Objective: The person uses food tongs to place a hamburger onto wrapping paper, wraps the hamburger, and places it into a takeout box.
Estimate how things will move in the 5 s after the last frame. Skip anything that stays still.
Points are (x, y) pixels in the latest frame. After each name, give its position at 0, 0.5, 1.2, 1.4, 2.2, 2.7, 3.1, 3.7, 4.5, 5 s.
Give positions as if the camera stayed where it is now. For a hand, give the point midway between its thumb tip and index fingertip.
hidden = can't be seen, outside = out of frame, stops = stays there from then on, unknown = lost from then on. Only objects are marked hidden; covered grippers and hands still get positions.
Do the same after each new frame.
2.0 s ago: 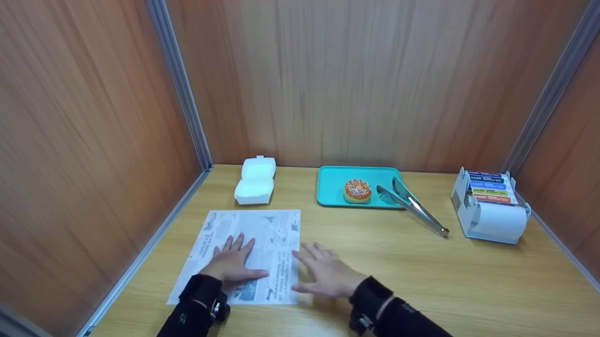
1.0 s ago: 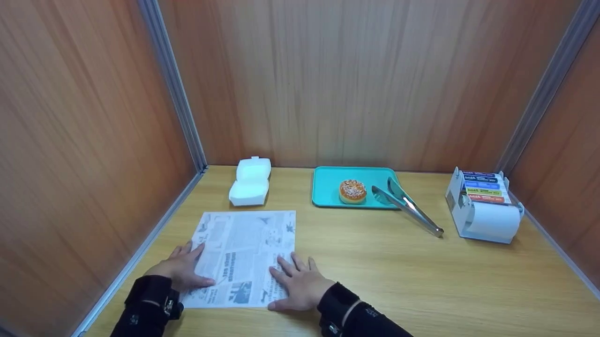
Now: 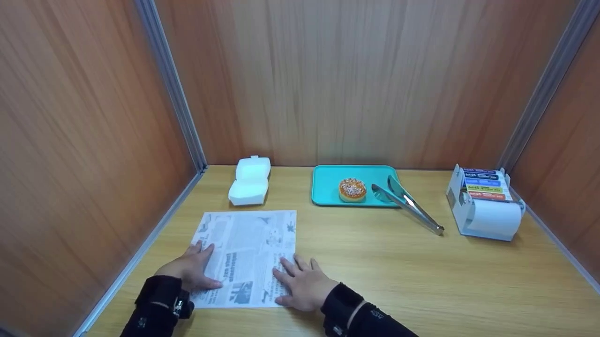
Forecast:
newsprint-pattern wrapping paper: (241, 256) (264, 259) (294, 259) (300, 260) (324, 260) (338, 262) (337, 262) (339, 262) (350, 263) (350, 262)
left hand: (215, 264) (237, 265) (270, 266) (275, 265) (301, 267) (315, 268) (296, 266) (304, 267) (323, 271) (305, 264)

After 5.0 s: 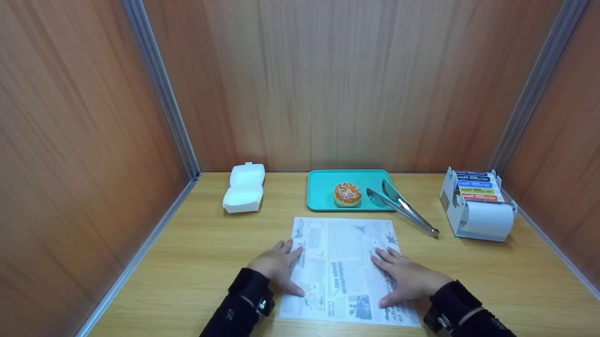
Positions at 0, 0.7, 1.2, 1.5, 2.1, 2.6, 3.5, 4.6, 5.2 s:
metal food tongs: (403, 209) (403, 209) (403, 209) (403, 209) (403, 209) (403, 209) (398, 205) (388, 195) (382, 201)

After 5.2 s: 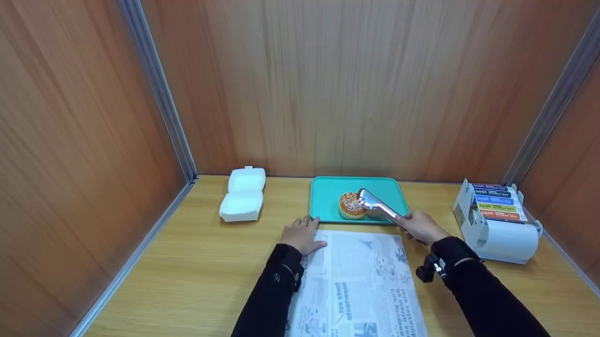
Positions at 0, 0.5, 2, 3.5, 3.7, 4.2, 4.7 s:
metal food tongs: (391, 215) (389, 219) (398, 218) (396, 265) stops
sesame-topped hamburger: (352, 205) (352, 205) (359, 208) (350, 266) stops
left hand: (318, 230) (318, 230) (318, 230) (303, 274) (303, 276) unknown
right hand: (393, 224) (392, 226) (403, 227) (409, 272) (410, 274) (410, 272) (409, 269)

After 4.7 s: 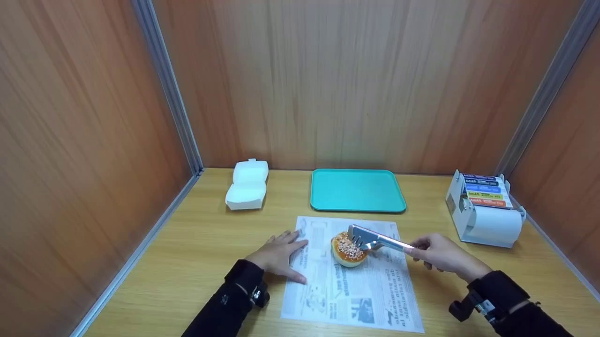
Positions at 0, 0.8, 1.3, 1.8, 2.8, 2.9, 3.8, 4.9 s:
metal food tongs: (387, 243) (406, 199) (404, 202) (401, 205) stops
right hand: (401, 250) (410, 205) (406, 210) (405, 211) (367, 245) (367, 247) stops

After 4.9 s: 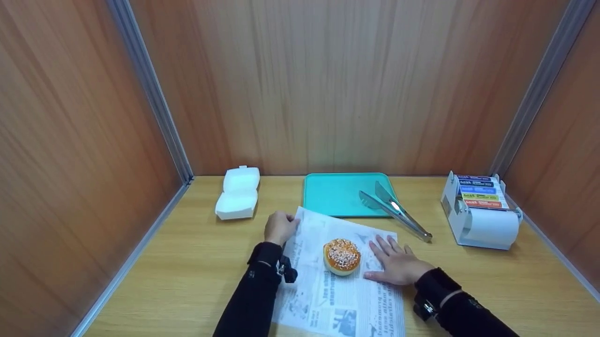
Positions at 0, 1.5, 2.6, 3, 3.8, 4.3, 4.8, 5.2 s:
left hand: (295, 221) (340, 253) (349, 259) (347, 262) (338, 256) stops
right hand: (362, 258) (360, 256) (360, 256) (359, 256) (357, 268) (377, 326) (374, 314) (374, 305)

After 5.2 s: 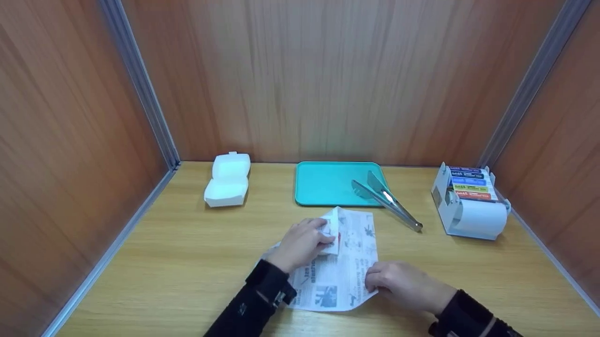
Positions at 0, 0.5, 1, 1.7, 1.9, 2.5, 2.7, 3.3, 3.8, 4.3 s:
newsprint-pattern wrapping paper: (331, 263) (322, 260) (327, 251) (327, 250) (326, 250) (324, 251) (324, 252) (326, 252) (328, 254) (331, 253)
left hand: (329, 244) (326, 243) (327, 235) (326, 236) (318, 243) (312, 225) (313, 229) (316, 226) (329, 255) (329, 252)
right hand: (366, 294) (349, 258) (333, 230) (324, 223) (321, 224) (320, 225) (320, 226) (321, 226) stops

